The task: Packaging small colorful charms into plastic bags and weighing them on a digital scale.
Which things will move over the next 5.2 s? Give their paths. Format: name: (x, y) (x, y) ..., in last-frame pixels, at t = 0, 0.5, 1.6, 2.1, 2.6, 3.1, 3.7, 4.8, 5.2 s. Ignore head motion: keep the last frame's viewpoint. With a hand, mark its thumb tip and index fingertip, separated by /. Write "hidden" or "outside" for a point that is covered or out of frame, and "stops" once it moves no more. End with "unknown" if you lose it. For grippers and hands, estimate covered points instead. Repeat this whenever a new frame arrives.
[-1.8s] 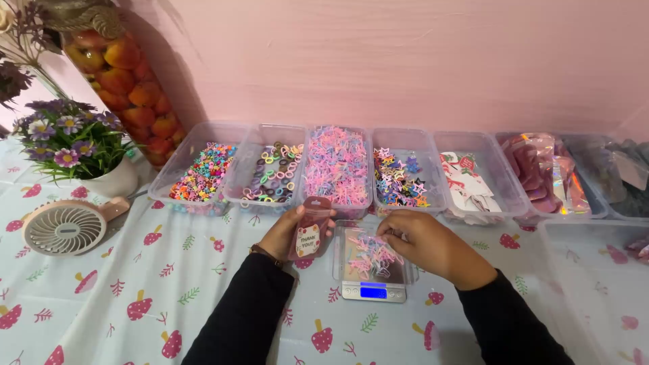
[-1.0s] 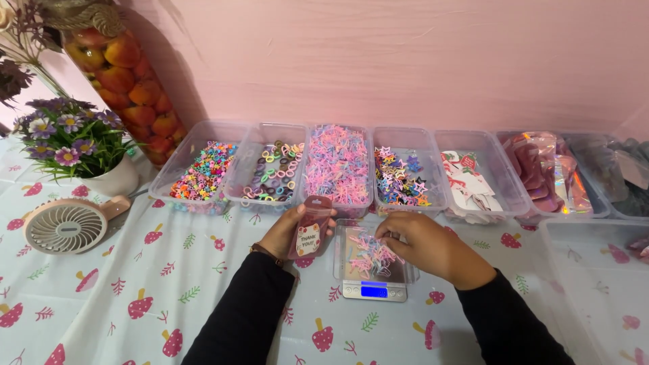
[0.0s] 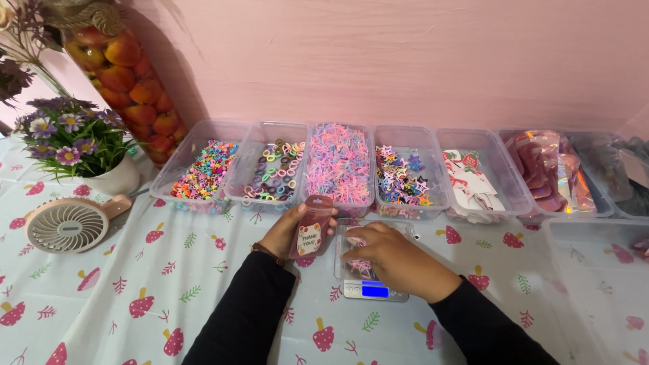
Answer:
pink pouch with thank-you label: (312, 228) (312, 227) (314, 217) (339, 220) (366, 236) (367, 241) (356, 223) (365, 233) (367, 244)
bunch of pastel charms: (362, 260) (358, 263) (364, 264) (372, 264) (387, 254) (386, 261) (378, 253) (386, 250) (377, 258)
left hand: (306, 205)/(334, 210) (305, 205)/(334, 211) (292, 199)/(340, 195) (324, 212)/(348, 191) (377, 257)/(380, 229) (379, 258)/(385, 231) (359, 228)/(367, 203) (370, 247)/(370, 233) (377, 263)/(383, 240)
right hand: (372, 255)/(342, 261) (367, 256)/(340, 255) (372, 276)/(352, 257) (370, 259)/(369, 258) (388, 238)/(380, 240) (395, 248)/(377, 241) (388, 263)/(387, 243) (404, 232)/(396, 226) (385, 249)/(379, 251)

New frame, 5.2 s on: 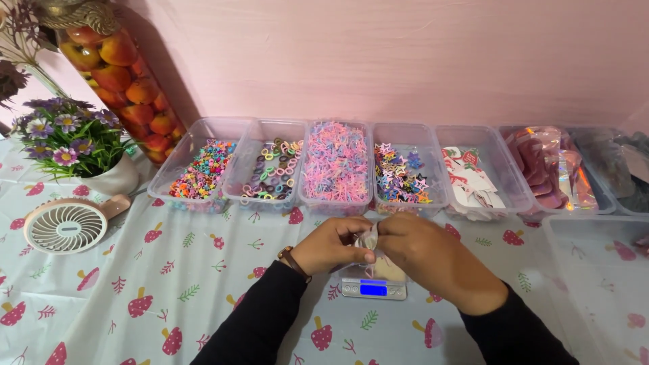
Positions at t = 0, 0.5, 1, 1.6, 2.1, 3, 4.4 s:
pink pouch with thank-you label: (365, 241) (364, 241) (373, 245) (373, 246) (372, 240) (339, 224) (345, 221)
left hand: (375, 260)/(381, 238) (372, 257)/(385, 230) (379, 269)/(394, 235) (377, 268)/(392, 238) (367, 263)/(389, 228) (331, 223)/(355, 204) (343, 220)/(358, 205)
right hand: (382, 246)/(376, 249) (406, 244)/(371, 239) (401, 279)/(402, 277) (384, 285)/(395, 279) (395, 270)/(392, 274) (381, 270)/(366, 231) (381, 241)/(372, 236)

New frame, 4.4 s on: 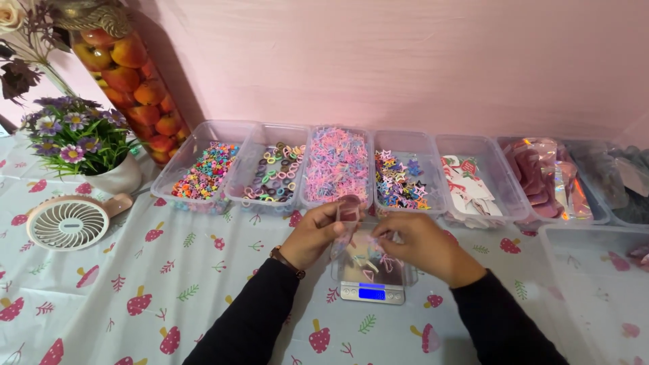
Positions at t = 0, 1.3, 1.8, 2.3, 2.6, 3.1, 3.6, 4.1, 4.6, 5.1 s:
pink pouch with thank-you label: (347, 223) (369, 238) (368, 236) (371, 241) (342, 224) (337, 223) (334, 221) stops
bunch of pastel charms: (375, 255) (379, 254) (379, 254) (379, 254) (379, 254) (375, 254) (368, 253) (363, 261) (375, 255) (381, 258)
left hand: (346, 222)/(360, 208) (372, 257)/(367, 248) (367, 253)/(384, 227) (368, 255)/(391, 231) (333, 217)/(360, 209) (327, 214)/(353, 204) (323, 210)/(349, 205) (320, 208)/(348, 199) stops
right hand: (382, 244)/(373, 239) (389, 265)/(395, 272) (392, 249)/(377, 241) (393, 268)/(387, 277) (400, 251)/(384, 234) (407, 252)/(385, 254) (382, 250)/(368, 242) (361, 254)/(351, 258) (369, 280)/(371, 236) (411, 252)/(385, 251)

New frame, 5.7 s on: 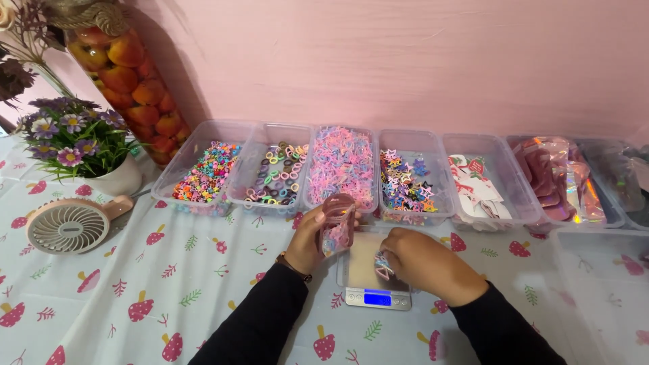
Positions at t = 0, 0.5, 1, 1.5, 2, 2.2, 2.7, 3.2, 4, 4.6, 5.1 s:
pink pouch with thank-you label: (338, 223) (341, 224) (356, 234) (370, 251) (371, 245) (368, 239) (374, 245) (381, 248) (360, 224) (357, 225) (367, 249)
bunch of pastel charms: (384, 265) (377, 260) (384, 237) (389, 246) (393, 256) (391, 268) (391, 272) (390, 271) (388, 269) hidden hidden
left hand: (325, 215)/(351, 205) (334, 219)/(354, 207) (356, 237)/(373, 224) (382, 267)/(388, 249) (382, 258)/(385, 242) (377, 251)/(378, 244) (379, 264)/(389, 230) (385, 271)/(396, 231) (362, 235)/(371, 210) (357, 233)/(368, 211) (370, 264)/(383, 248)
right hand: (388, 258)/(388, 257) (390, 260)/(378, 250) (393, 242)/(406, 246) (390, 258)/(383, 263) (413, 237)/(393, 236) (396, 259)/(379, 247) (403, 251)/(381, 239) (403, 279)/(405, 283) (391, 277)/(389, 265) (395, 254)/(396, 248) (389, 250)/(378, 257)

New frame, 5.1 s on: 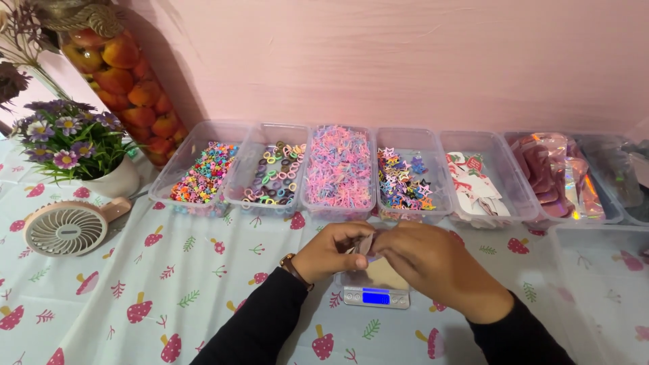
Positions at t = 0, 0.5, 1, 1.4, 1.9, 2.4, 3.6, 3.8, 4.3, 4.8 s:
pink pouch with thank-you label: (363, 247) (373, 249) (372, 247) (367, 249) (372, 243) (373, 245) (416, 206) (449, 199) (588, 283) outside
left hand: (366, 262)/(379, 246) (376, 273)/(390, 244) (369, 265)/(387, 232) (360, 240)/(389, 230) (377, 230)/(374, 222) (380, 232)/(378, 230) (315, 206)/(325, 235) stops
right hand: (385, 248)/(374, 255) (394, 291)/(403, 287) (400, 263)/(389, 272) (382, 249)/(382, 247) (387, 240)/(392, 214) (381, 238)/(379, 237) (435, 207)/(434, 198) (456, 202)/(463, 194) outside outside

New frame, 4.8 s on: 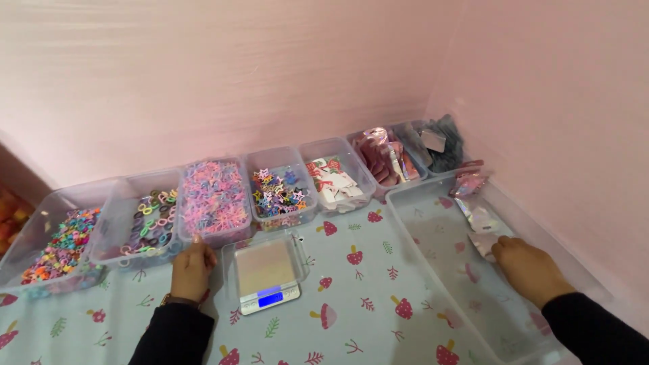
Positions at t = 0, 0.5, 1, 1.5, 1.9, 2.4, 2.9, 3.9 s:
pink pouch with thank-you label: (484, 244) (487, 224) (487, 220) (471, 187) (465, 184) (465, 179) stops
filled pink and silver pouch: (469, 181) (469, 181) (469, 181) (469, 181) (469, 181) (469, 181) (427, 192) (424, 193)
filled pink and silver pouch: (478, 213) (478, 213) (478, 213) (455, 191) hidden hidden hidden hidden
right hand: (507, 262)/(504, 265) (499, 236)/(494, 238) (495, 238)/(499, 241) (483, 183)/(478, 182) (479, 177)/(471, 176) (480, 173)/(465, 146) (431, 226)/(427, 211) (452, 232)/(430, 215)

